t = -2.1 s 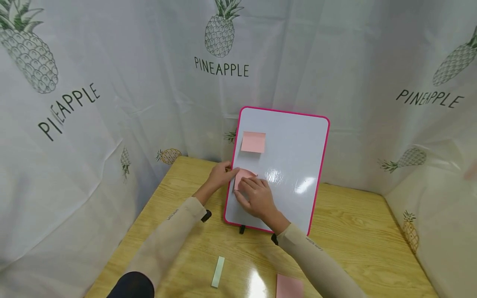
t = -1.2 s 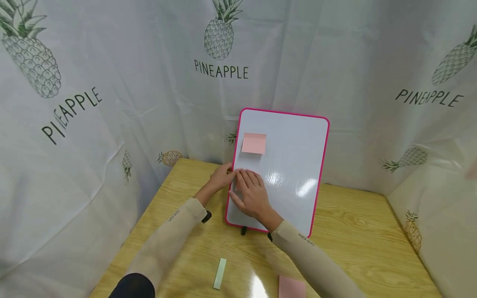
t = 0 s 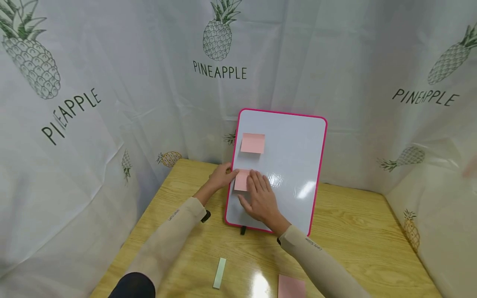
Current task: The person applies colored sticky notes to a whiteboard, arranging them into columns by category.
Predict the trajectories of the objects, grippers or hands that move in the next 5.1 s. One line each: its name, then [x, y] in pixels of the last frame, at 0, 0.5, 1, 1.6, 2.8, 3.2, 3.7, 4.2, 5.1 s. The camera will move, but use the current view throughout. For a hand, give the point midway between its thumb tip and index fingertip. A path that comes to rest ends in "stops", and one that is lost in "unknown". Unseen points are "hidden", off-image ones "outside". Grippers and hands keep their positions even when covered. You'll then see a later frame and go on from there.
left hand: [238, 170] [237, 170] [237, 171] [237, 170] [237, 170] [234, 173] [215, 190] [207, 210] [210, 244]
right hand: [245, 187] [249, 186] [234, 185] [240, 186] [247, 191] [245, 196] [240, 207] [228, 219] [213, 273]

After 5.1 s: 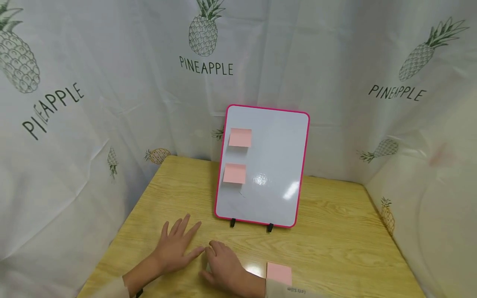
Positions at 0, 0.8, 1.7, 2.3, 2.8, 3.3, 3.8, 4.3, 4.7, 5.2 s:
narrow light green sticky note: [209, 263] [209, 263] [209, 263] [209, 263] [209, 269] [209, 268] [213, 260] [216, 253] [218, 249] [220, 247]
left hand: [200, 238] [204, 251] [204, 253] [206, 257] [211, 257] [213, 256] [213, 258] stops
right hand: [203, 265] [207, 278] [207, 280] [210, 275] [210, 270] [210, 266] [211, 259] [216, 254] [219, 249] [222, 245]

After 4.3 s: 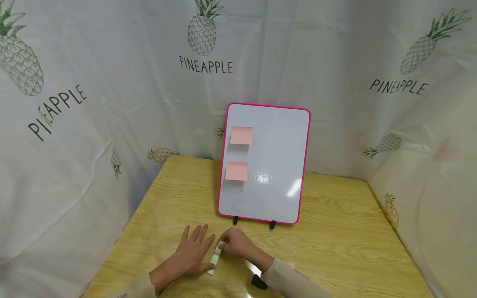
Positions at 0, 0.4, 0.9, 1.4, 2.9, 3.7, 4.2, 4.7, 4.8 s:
narrow light green sticky note: [218, 250] [220, 246] [222, 243] [224, 241] [247, 222] [258, 194] [269, 173] [273, 154] [273, 151]
left hand: [214, 255] [214, 255] [213, 256] [214, 256] [213, 235] [211, 222] [213, 218] stops
right hand: [219, 251] [222, 247] [225, 242] [227, 239] [250, 221] [263, 192] [272, 170] [277, 150] [277, 147]

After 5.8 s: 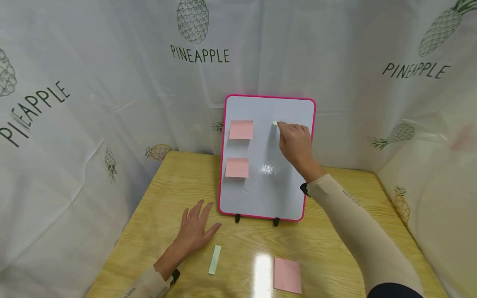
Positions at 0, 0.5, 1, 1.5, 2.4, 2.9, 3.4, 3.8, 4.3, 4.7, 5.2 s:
narrow light green sticky note: [276, 124] [275, 130] [275, 131] [275, 132] [275, 132] [275, 130] [274, 135] stops
left hand: [216, 216] [215, 212] [220, 160] [266, 113] [277, 108] stops
right hand: [282, 125] [278, 134] [277, 139] [276, 140] [275, 140] [273, 138] [273, 141] [272, 150] [272, 142] [270, 145] [271, 156]

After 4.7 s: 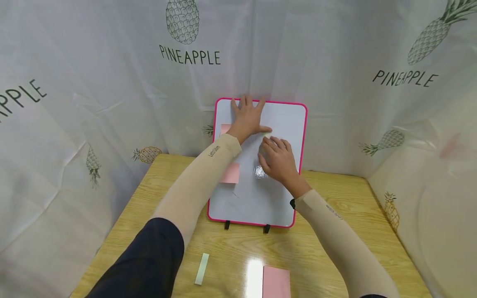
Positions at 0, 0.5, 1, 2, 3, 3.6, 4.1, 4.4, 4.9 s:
left hand: [269, 113] [269, 113] [268, 113] [226, 132] [182, 219] [180, 242] [179, 246] stops
right hand: [261, 149] [263, 161] [261, 169] [252, 191] [202, 246] [188, 274] [197, 278] [198, 280] [198, 287]

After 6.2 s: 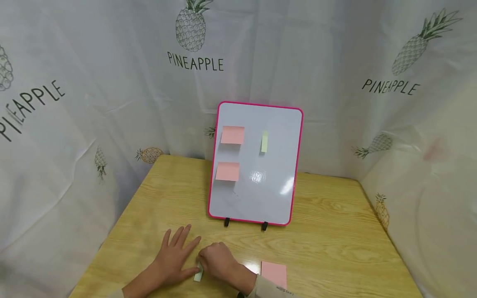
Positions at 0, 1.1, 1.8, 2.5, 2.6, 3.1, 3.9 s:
narrow light green sticky note: [200, 267] [206, 251] [207, 247] [211, 239] [212, 237] [223, 235] [243, 221]
left hand: [199, 257] [196, 257] [196, 260] [196, 260] [196, 260] [197, 260] [202, 234]
right hand: [198, 264] [205, 250] [208, 243] [212, 237] [214, 236] [224, 235] [249, 222]

